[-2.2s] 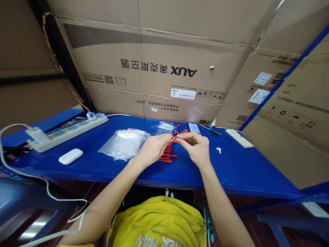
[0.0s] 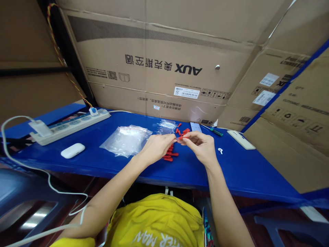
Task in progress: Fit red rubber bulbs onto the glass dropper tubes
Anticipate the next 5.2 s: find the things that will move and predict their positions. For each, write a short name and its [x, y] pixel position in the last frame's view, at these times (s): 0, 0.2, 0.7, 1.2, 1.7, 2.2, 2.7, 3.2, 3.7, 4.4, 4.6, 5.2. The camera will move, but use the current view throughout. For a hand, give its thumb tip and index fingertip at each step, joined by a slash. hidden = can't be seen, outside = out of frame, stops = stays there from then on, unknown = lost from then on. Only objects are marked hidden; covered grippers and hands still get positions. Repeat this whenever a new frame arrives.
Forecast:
left hand: [175, 140]/[171, 146] [175, 139]/[172, 144] [176, 140]/[174, 142] [175, 139]/[170, 145] [175, 140]/[170, 146] [174, 140]/[169, 146] [176, 139]/[173, 139] [175, 139]/[171, 142] stops

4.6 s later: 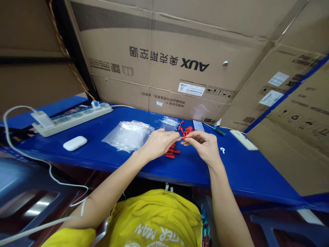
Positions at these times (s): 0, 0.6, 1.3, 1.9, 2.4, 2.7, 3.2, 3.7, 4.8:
clear glass dropper tube: [179, 138] [179, 136] [179, 137] [179, 137] [178, 136] [175, 132] [165, 131] [164, 133] hidden
red rubber bulb: [185, 138] [185, 136] [184, 137] [183, 137] [184, 135] [183, 132] [172, 132] [172, 133] hidden
left hand: [179, 139]/[175, 142] [180, 138]/[174, 141] [180, 139]/[174, 142] [179, 139]/[175, 142] [179, 138]/[174, 141] [174, 132]/[173, 132] [159, 124]/[160, 125] [160, 125]/[159, 127] [168, 135]/[169, 132]
right hand: [184, 139]/[187, 138] [187, 137]/[188, 134] [185, 138]/[187, 138] [184, 138]/[185, 138] [184, 138]/[186, 135] [181, 134]/[182, 133] [171, 129]/[171, 130] [172, 128]/[172, 131] [180, 132]/[177, 130]

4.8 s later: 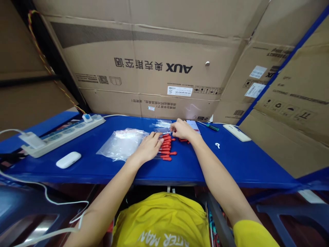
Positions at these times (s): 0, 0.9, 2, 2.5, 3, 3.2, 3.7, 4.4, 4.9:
clear glass dropper tube: [166, 133] [172, 136] stops
red rubber bulb: hidden hidden [190, 143] [180, 135] [176, 136] stops
left hand: [162, 139]/[164, 135] [169, 138]/[170, 140] stops
right hand: [175, 134]/[171, 132] [175, 137]/[175, 135] [192, 145]/[190, 143] [179, 140]/[181, 136] [174, 140]/[176, 137] stops

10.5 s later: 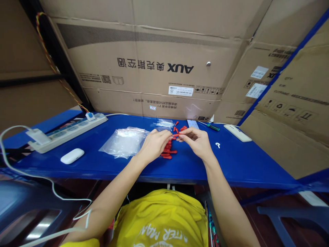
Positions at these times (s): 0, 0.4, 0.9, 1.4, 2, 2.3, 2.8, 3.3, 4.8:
clear glass dropper tube: [172, 136] [171, 136] [171, 136] [171, 136] [166, 129] [160, 130] [161, 134] hidden hidden
red rubber bulb: [176, 136] [175, 136] [176, 136] [175, 137] [177, 130] [167, 131] [167, 135] [167, 135] hidden
clear glass dropper tube: hidden hidden hidden hidden hidden hidden hidden [167, 128] [174, 137]
left hand: [171, 137]/[170, 141] [171, 137]/[169, 143] [171, 137]/[169, 142] [171, 138]/[169, 144] [159, 127]/[160, 123] [155, 128]/[157, 127] [156, 129]/[158, 127] [158, 130]/[160, 129] [171, 138]/[172, 142]
right hand: [179, 136]/[180, 136] [178, 136]/[179, 136] [177, 136]/[178, 135] [177, 136]/[178, 136] [175, 129]/[177, 131] [162, 132]/[165, 132] [176, 125]/[176, 127] [172, 134]/[172, 134] [191, 143]/[189, 140]

